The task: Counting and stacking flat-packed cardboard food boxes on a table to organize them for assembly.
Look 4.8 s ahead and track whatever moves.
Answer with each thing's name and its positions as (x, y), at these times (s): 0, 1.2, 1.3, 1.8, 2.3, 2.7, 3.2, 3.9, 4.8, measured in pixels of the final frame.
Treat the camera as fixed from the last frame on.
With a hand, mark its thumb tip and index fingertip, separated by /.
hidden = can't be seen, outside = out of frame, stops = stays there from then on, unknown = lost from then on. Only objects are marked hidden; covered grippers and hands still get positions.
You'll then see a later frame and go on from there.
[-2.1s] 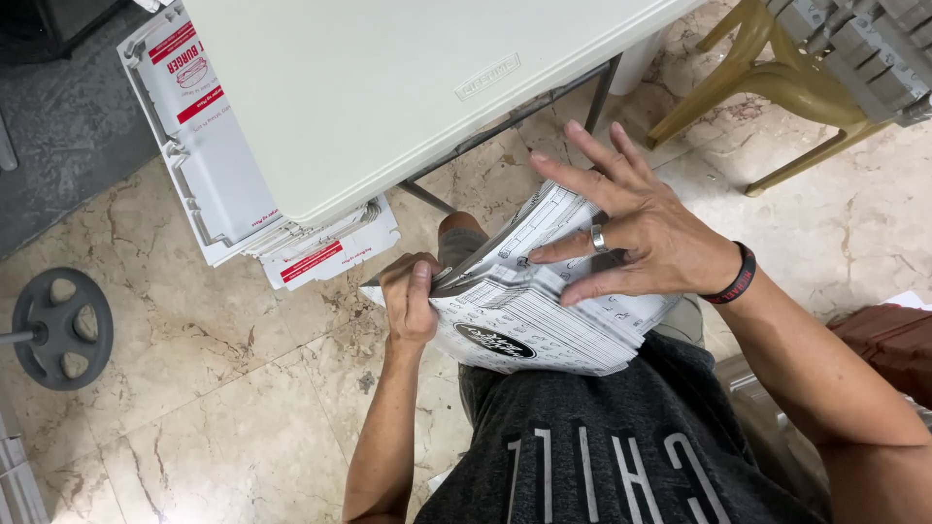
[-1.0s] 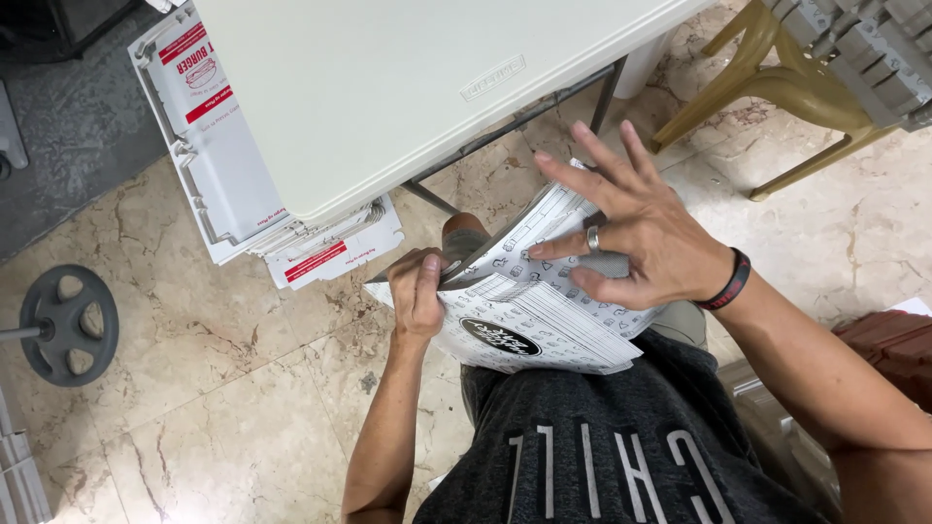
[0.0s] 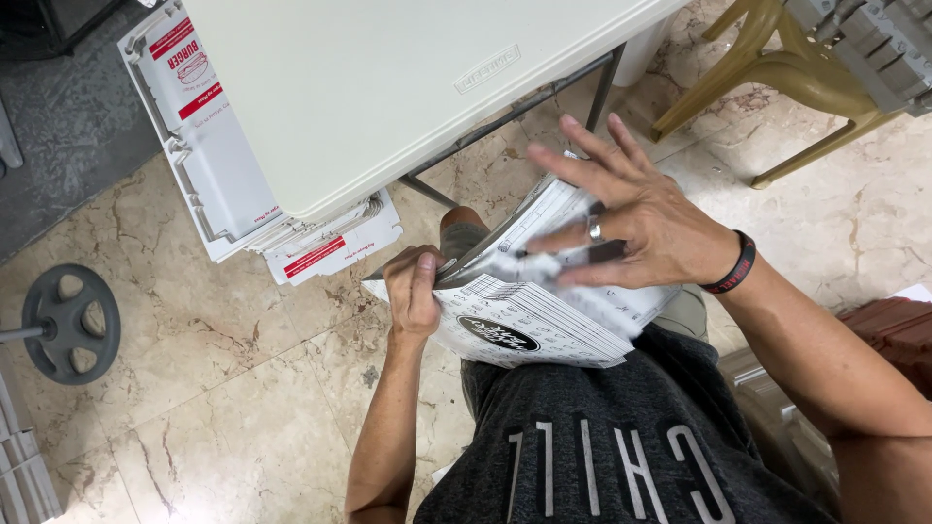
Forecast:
left hand: (427, 262)/(446, 280) (429, 259)/(458, 272) (430, 257)/(458, 267) (432, 259)/(461, 263) (433, 259)/(445, 287) (433, 260)/(456, 278) (450, 244)/(470, 263) (444, 268)/(467, 280) (556, 174)/(540, 212)
right hand: (560, 284)/(535, 251) (542, 272)/(513, 267) (554, 286)/(522, 270) (546, 306)/(520, 263) (546, 288)/(513, 270) (536, 312)/(511, 267) (548, 291)/(533, 268) (550, 337)/(532, 287) (626, 230)/(615, 204)

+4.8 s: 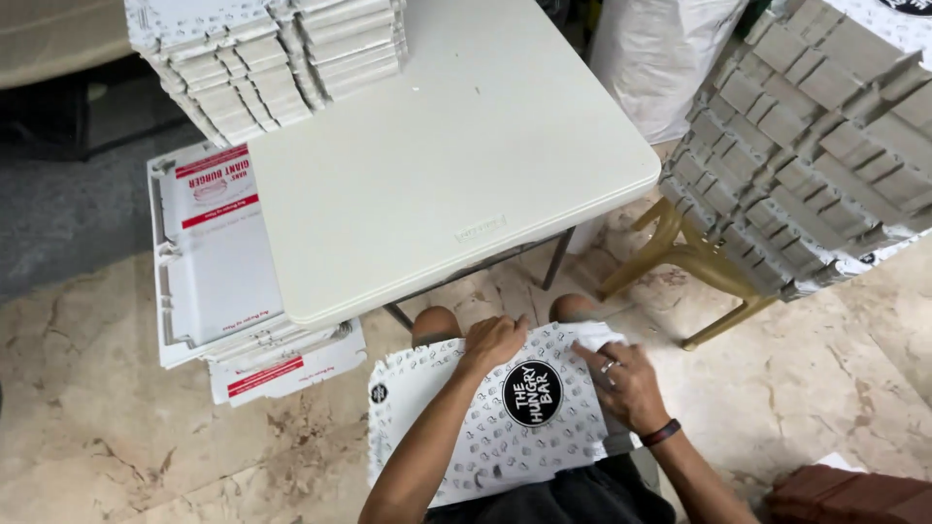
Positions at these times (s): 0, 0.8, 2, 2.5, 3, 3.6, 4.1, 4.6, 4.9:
bundle of flat Hungry Bar boxes: (495, 415) (504, 401) (514, 390) (400, 212) (414, 207) stops
thin bunch of flat Hungry Bar boxes: hidden (552, 94) (571, 95) (571, 95) (562, 96) (636, 93) (626, 107) outside outside
tall stack of flat Hungry Bar boxes: (269, 58) (269, 58) (269, 58) (269, 58) (269, 58) (262, 29) (338, 16) outside outside
left hand: (526, 315)/(510, 346) (372, 397)/(366, 410) (423, 400)/(402, 389) (302, 214)/(274, 216) (212, 158)/(179, 174) (134, 63)/(155, 57) (196, 22)/(217, 19) outside outside
right hand: (584, 367)/(575, 344) (680, 148)/(702, 120) (607, 345)/(624, 329) (496, 139)/(528, 141) (527, 48)/(569, 34) (669, 87)/(660, 105) (659, 94)/(642, 103) outside outside

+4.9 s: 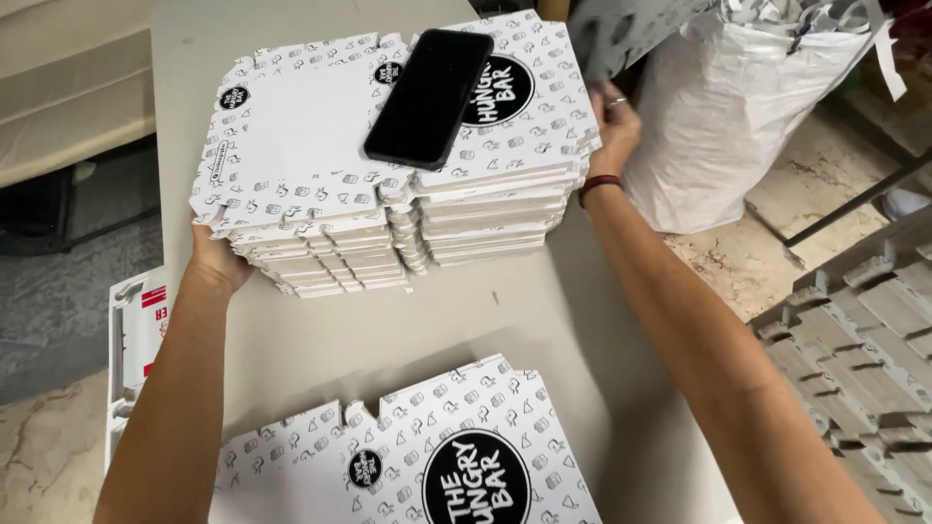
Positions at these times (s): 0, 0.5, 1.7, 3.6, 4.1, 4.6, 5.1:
thin bunch of flat Hungry Bar boxes: (641, 29) (724, 9) outside (535, 117) (505, 166) (487, 186) hidden
tall stack of flat Hungry Bar boxes: (396, 157) (463, 174) (482, 345) stops
black smartphone: (430, 98) (430, 98) (621, 168) (199, 345) stops
left hand: (224, 187)/(266, 171) (258, 178)/(302, 177) (591, 184)/(493, 111) (114, 165)/(101, 153) (320, 216)/(289, 210) (323, 362)/(256, 233) (308, 335)/(274, 211)
right hand: (604, 96)/(606, 91) (599, 128)/(595, 133) outside (591, 6)/outside (669, 48)/(752, 88) (646, 153)/(719, 133) (648, 146)/(721, 123)

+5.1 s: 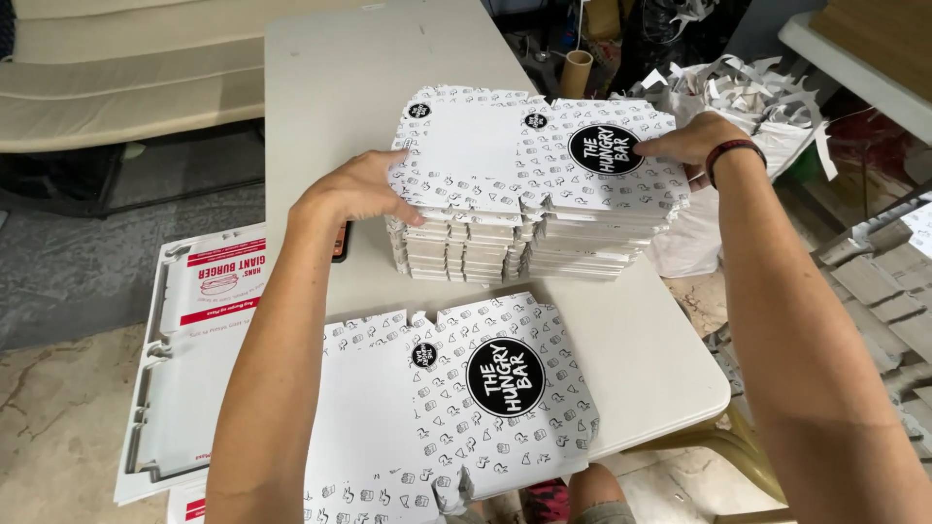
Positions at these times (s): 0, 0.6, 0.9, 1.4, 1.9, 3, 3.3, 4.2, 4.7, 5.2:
bundle of flat Hungry Bar boxes: (536, 154) (537, 155) (539, 155) (542, 156) (549, 133) (413, 376) (418, 398) (422, 391) (428, 388) (430, 386)
left hand: (418, 228)/(399, 156) (460, 180)/(406, 161) (463, 184)/(408, 159) (460, 176)/(407, 160) (428, 145)/(392, 175) (278, 448)/(225, 376) (238, 461)/(156, 372) (258, 458)/(202, 386) (260, 451)/(215, 384) (257, 444)/(217, 384)
right hand: (635, 153)/(681, 149) (635, 151)/(670, 159) (635, 151)/(680, 159) (639, 145)/(684, 153) (660, 101)/(694, 97) (608, 333)/(617, 254) (608, 335)/(617, 257) (587, 272)/(636, 301) (598, 296)/(636, 312) (613, 306)/(614, 301)

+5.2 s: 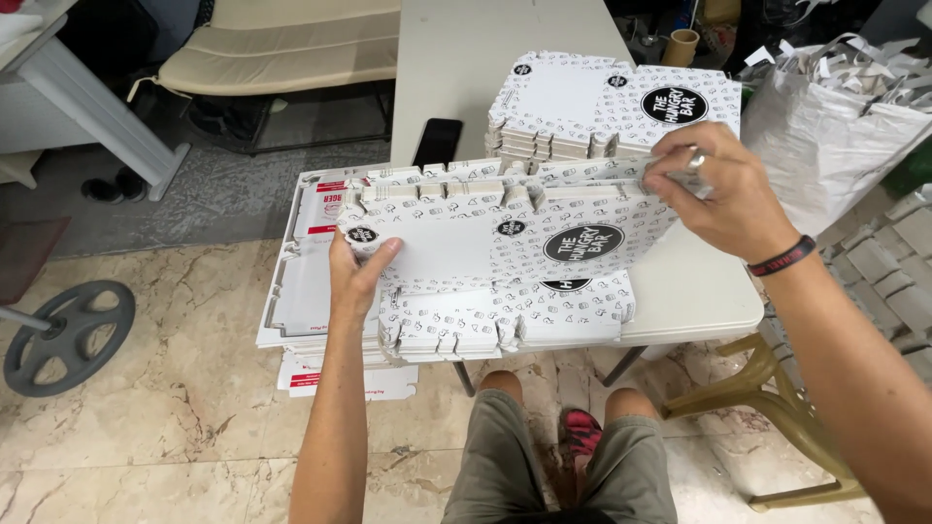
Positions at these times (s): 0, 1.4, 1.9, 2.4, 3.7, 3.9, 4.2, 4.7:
bundle of flat Hungry Bar boxes: (510, 223) (514, 230) (523, 233) (728, 458) (560, 523) (554, 520) outside outside
left hand: (396, 240)/(373, 207) (411, 246)/(334, 202) (412, 264)/(396, 234) (604, 482)/(589, 451) (501, 416)/(509, 450) (509, 417)/(502, 452) (481, 419)/(480, 454) (471, 431)/(469, 471)
right hand: (651, 180)/(652, 176) (655, 225)/(692, 168) (632, 211)/(669, 195) (855, 461)/(891, 450) (526, 483)/(570, 468) (516, 476)/(566, 468) (590, 469)/(594, 455) outside

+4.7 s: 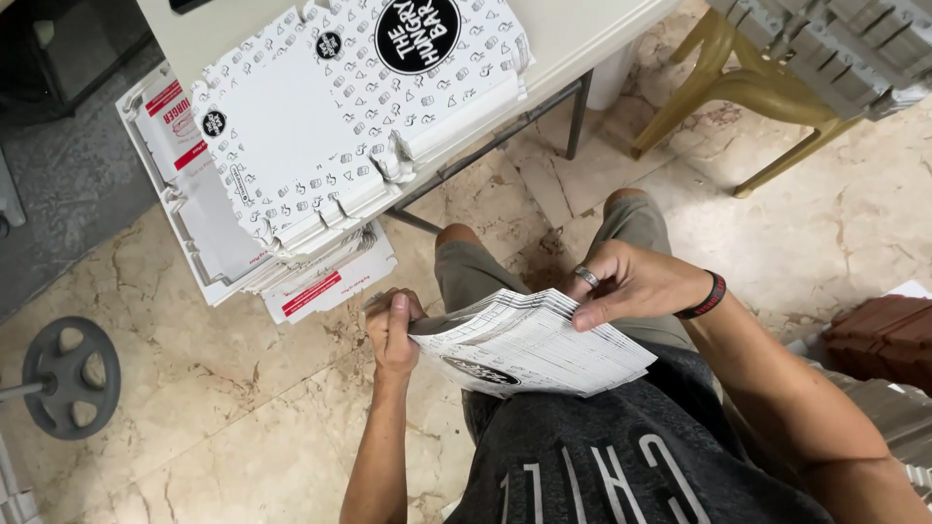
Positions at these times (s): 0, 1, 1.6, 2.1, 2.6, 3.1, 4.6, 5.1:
bundle of flat Hungry Bar boxes: (524, 345) (524, 330) (524, 332) (527, 330) (526, 332) (525, 329) (526, 326) (503, 308)
left hand: (399, 294)/(422, 329) (400, 297)/(422, 328) (400, 299)/(421, 331) (402, 299)/(422, 330) (404, 298)/(424, 331) (403, 298)/(424, 330) (407, 296)/(427, 327) (491, 205)/(489, 249)
right hand: (567, 331)/(568, 332) (575, 326)/(535, 290) (567, 300)/(530, 276) (568, 336)/(535, 302) (562, 309)/(526, 297) (562, 341)/(530, 302) (558, 320)/(529, 278) (570, 280)/(596, 262)

